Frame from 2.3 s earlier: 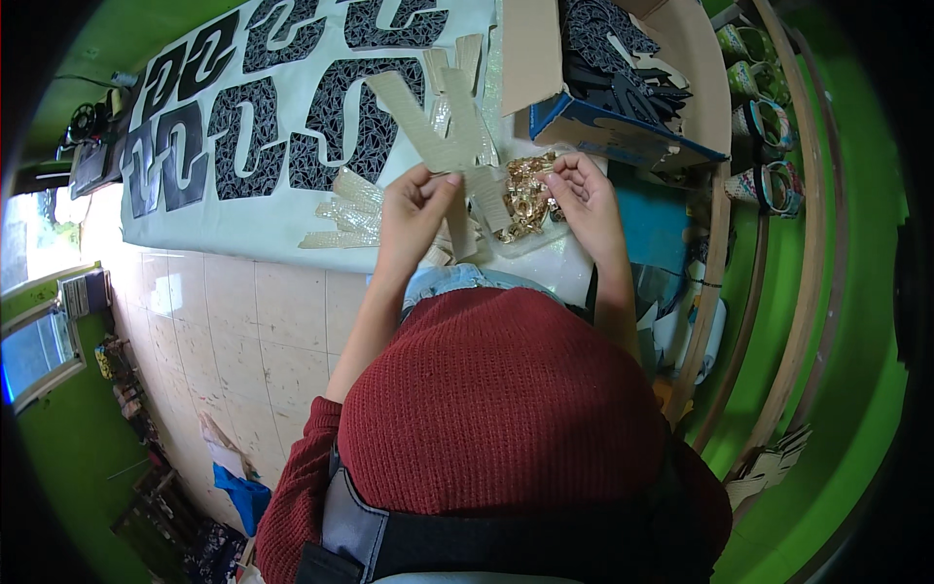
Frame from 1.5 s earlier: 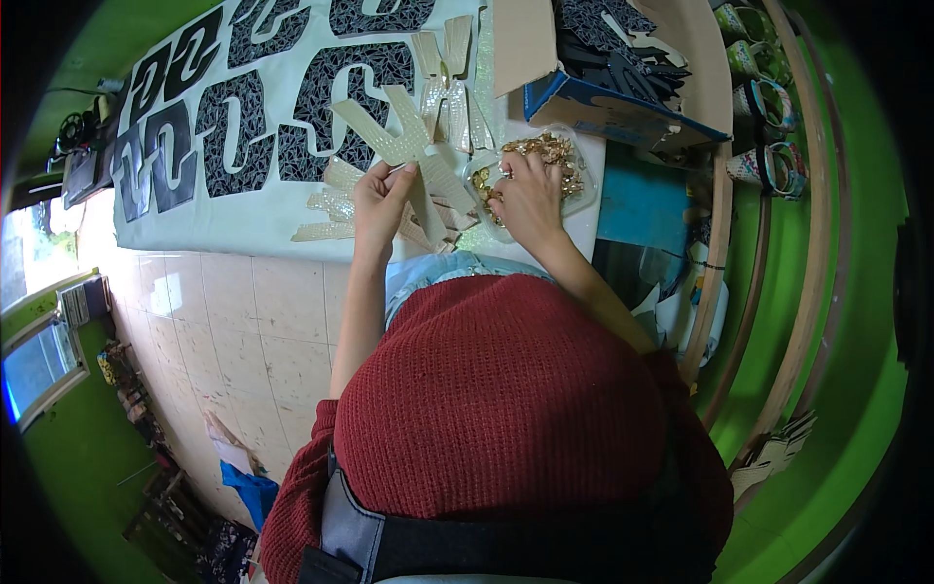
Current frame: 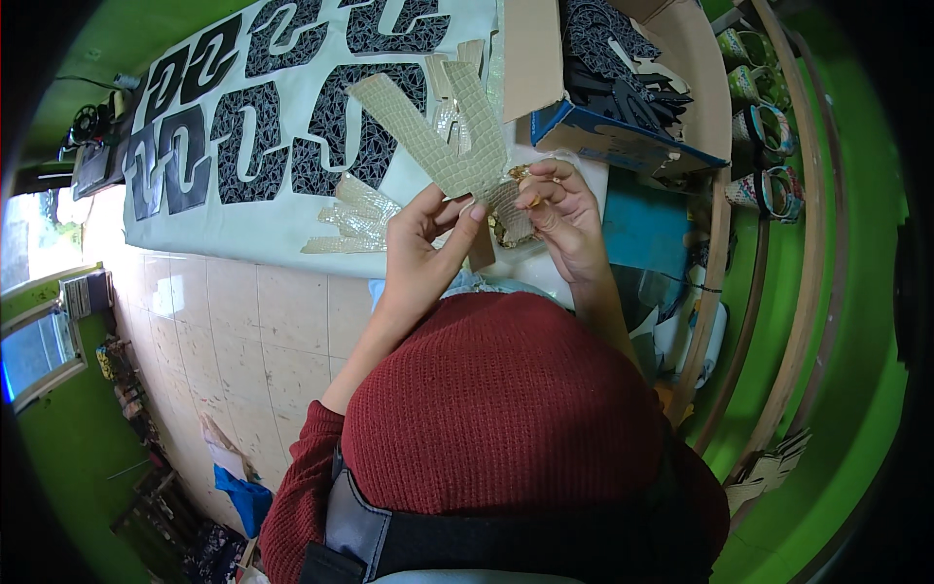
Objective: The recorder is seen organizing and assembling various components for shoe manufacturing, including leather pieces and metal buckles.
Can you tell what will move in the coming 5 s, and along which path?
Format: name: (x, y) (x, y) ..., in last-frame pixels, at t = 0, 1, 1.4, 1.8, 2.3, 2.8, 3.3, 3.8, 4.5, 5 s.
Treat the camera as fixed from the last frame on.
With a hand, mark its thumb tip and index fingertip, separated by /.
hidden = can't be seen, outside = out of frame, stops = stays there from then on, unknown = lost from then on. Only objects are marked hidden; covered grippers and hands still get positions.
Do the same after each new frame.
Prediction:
beige croc-textured H-shaped sandal upper: (479, 178) (478, 197) (480, 197) (475, 182) (477, 190) (478, 205) (481, 227) (475, 223) (476, 226) (479, 216)
small gold metal buckle: (525, 181) (488, 204) (480, 214) (484, 190) (485, 199) (488, 204) (491, 231) (484, 227) (484, 226) (489, 219)
left hand: (483, 211)/(481, 180) (485, 218)/(474, 189) (482, 231)/(459, 198) (443, 187)/(459, 174) (445, 200)/(456, 182) (451, 217)/(463, 193) (480, 232)/(466, 224) (470, 228)/(457, 220) (462, 231)/(455, 214) (466, 216)/(462, 206)
right hand: (532, 208)/(534, 177) (490, 221)/(498, 206) (484, 227)/(488, 215) (488, 203)/(495, 195) (488, 206)/(499, 198) (491, 217)/(509, 203) (487, 239)/(506, 226) (489, 234)/(505, 221) (496, 231)/(506, 217) (505, 225)/(515, 214)

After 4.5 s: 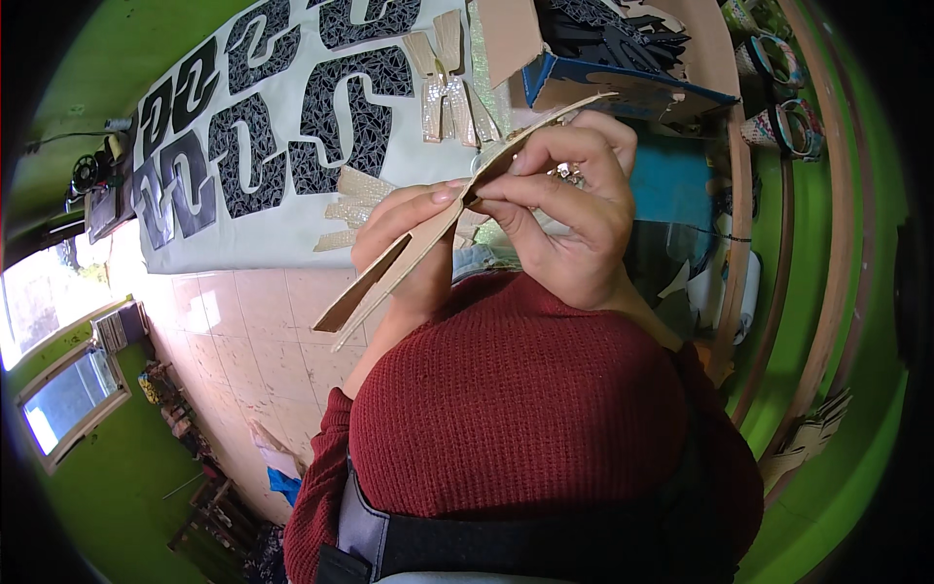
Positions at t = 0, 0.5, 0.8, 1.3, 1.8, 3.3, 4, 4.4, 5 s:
beige croc-textured H-shaped sandal upper: (461, 201) (460, 191) (465, 185) (475, 176) (468, 165) (456, 177) (435, 185) (444, 204) (470, 182)
small gold metal buckle: (468, 200) (469, 193) (472, 188) (484, 181) (478, 178) (465, 185) (442, 192) hidden hidden
left hand: (450, 209)/(439, 193) (450, 192)/(442, 183) (453, 189)/(448, 177) (459, 178)/(454, 163) (459, 185)/(444, 155) (458, 201)/(445, 168) (427, 188)/(400, 172) (447, 213)/(422, 200) (332, 145)/(388, 127)
right hand: (485, 204)/(489, 188) (491, 196)/(494, 183) (496, 190)/(497, 179) (517, 182)/(541, 146) (504, 183)/(526, 160) (501, 184)/(512, 178) (480, 204)/(479, 177) (474, 206)/(477, 187) (515, 193)/(501, 197)

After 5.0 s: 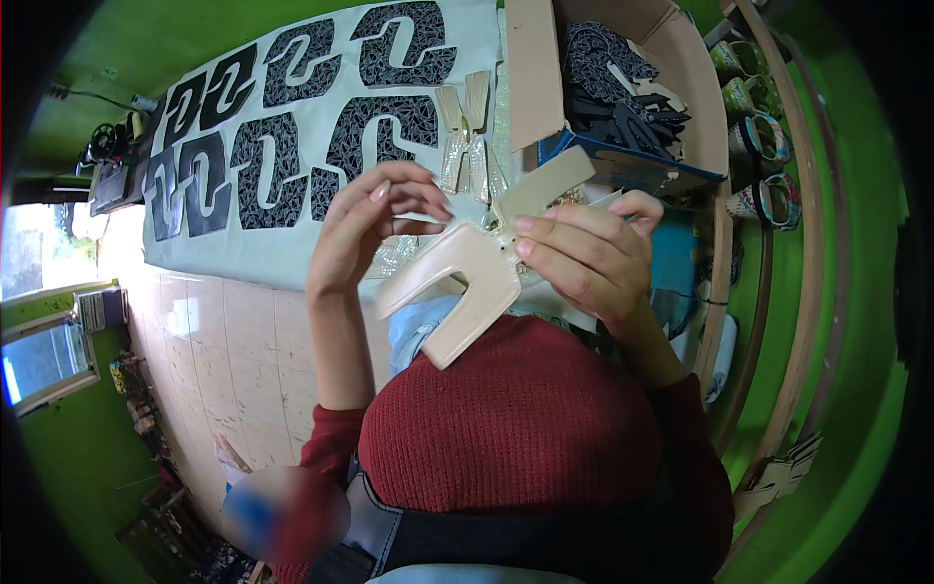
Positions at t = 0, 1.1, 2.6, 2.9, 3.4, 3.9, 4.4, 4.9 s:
beige croc-textured H-shaped sandal upper: (499, 237) (500, 209) (500, 214) (495, 208) (498, 216) (500, 218) (497, 226) (494, 230)
left hand: (383, 183)/(430, 177) (491, 221)/(491, 212) (494, 225)/(491, 237) (483, 220)/(477, 211) (487, 226)/(479, 219) (491, 230)/(484, 217) (483, 227)/(481, 226) (479, 241)/(479, 225)
right hand: (533, 249)/(525, 252) (523, 213)/(545, 160) (518, 223)/(524, 188) (510, 219)/(525, 179) (508, 228)/(525, 184) (514, 222)/(535, 184) (509, 222)/(511, 185) (510, 226)/(510, 181)

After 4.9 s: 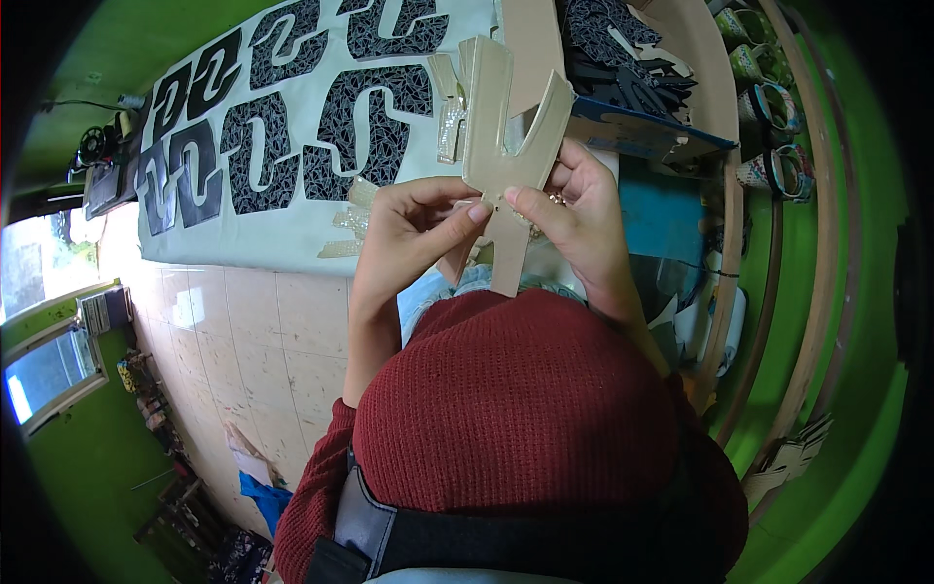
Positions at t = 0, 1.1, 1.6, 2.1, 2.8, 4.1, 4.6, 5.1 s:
beige croc-textured H-shaped sandal upper: (496, 199) (482, 197) (456, 170) (447, 168) (442, 192) (456, 99) stops
small gold metal buckle: hidden hidden hidden (448, 168) (441, 192) (454, 94) stops
left hand: (480, 210)/(479, 194) (470, 212)/(460, 166) (442, 180)/(467, 159) (415, 178)/(459, 174) (402, 202)/(403, 192) (442, 137)/(446, 135) (449, 134)/(443, 115) (445, 151)/(431, 126)
right hand: (513, 193)/(511, 145) (498, 185)/(489, 157) (483, 173)/(552, 69) (473, 153)/(499, 110) (516, 172)/(514, 156) (529, 190)/(526, 178) (560, 183)/(556, 172) (521, 204)/(511, 203)

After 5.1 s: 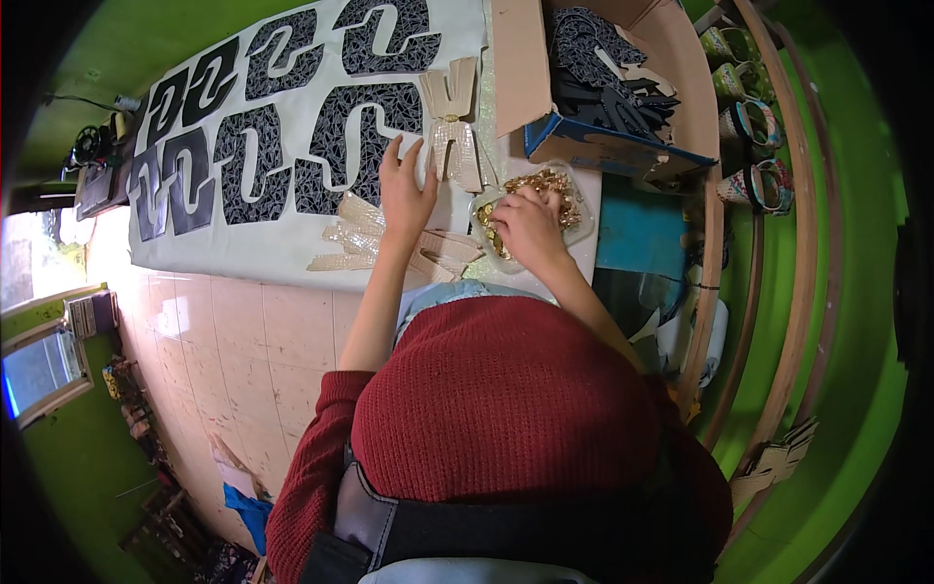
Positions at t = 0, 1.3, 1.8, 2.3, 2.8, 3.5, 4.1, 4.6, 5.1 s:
beige croc-textured H-shaped sandal upper: (407, 242) (390, 244) (395, 223) (420, 164) (460, 178) (485, 194) (491, 195) stops
small gold metal buckle: hidden hidden hidden (502, 210) (526, 180) (504, 196) stops
left hand: (433, 169)/(420, 143) (393, 246)/(387, 220) (398, 226)/(384, 227) (417, 178)/(414, 164) (461, 193)/(455, 170) (479, 207)/(474, 182) (480, 219)/(481, 186) (487, 210)/(491, 181) (490, 207)/(478, 180)
right hand: (505, 221)/(495, 220) (527, 220)/(520, 211) (496, 223)/(497, 221) (504, 214)/(500, 207) (531, 183)/(525, 164) (514, 203)/(525, 178) (511, 203)/(527, 180) (513, 203)/(519, 186) (514, 205)/(525, 189)

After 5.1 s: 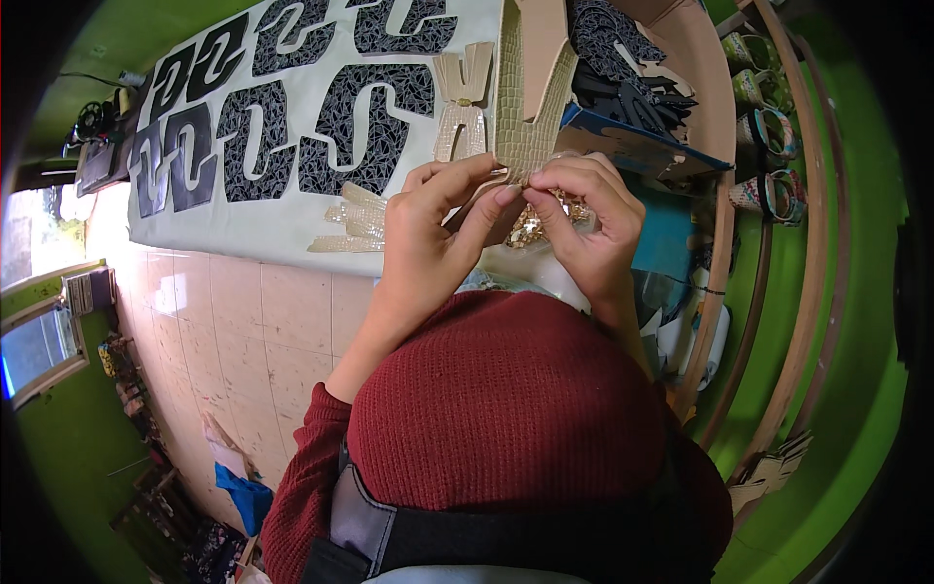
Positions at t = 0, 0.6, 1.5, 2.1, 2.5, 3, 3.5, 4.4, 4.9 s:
beige croc-textured H-shaped sandal upper: (518, 177) (516, 176) (526, 182) (537, 176) (510, 150) (527, 76) (551, 67) (507, 69) (536, 81)
small gold metal buckle: (524, 184) (518, 185) (533, 186) (535, 155) (536, 131) (538, 97) (533, 91) (525, 82) (554, 90)
left hand: (504, 195)/(494, 165) (511, 195)/(507, 163) (516, 194)/(525, 164) (513, 184)/(528, 162) (508, 161)/(505, 148) (511, 77)/(513, 55) (515, 70)/(535, 46) (493, 41)/(493, 80) (533, 87)/(529, 92)
right hand: (530, 194)/(543, 179) (540, 192)/(544, 179) (552, 194)/(553, 175) (552, 183)/(555, 157) (535, 169)/(543, 150) (569, 115)/(577, 87) (568, 98)/(582, 61) (551, 92)/(549, 72) (568, 104)/(582, 83)

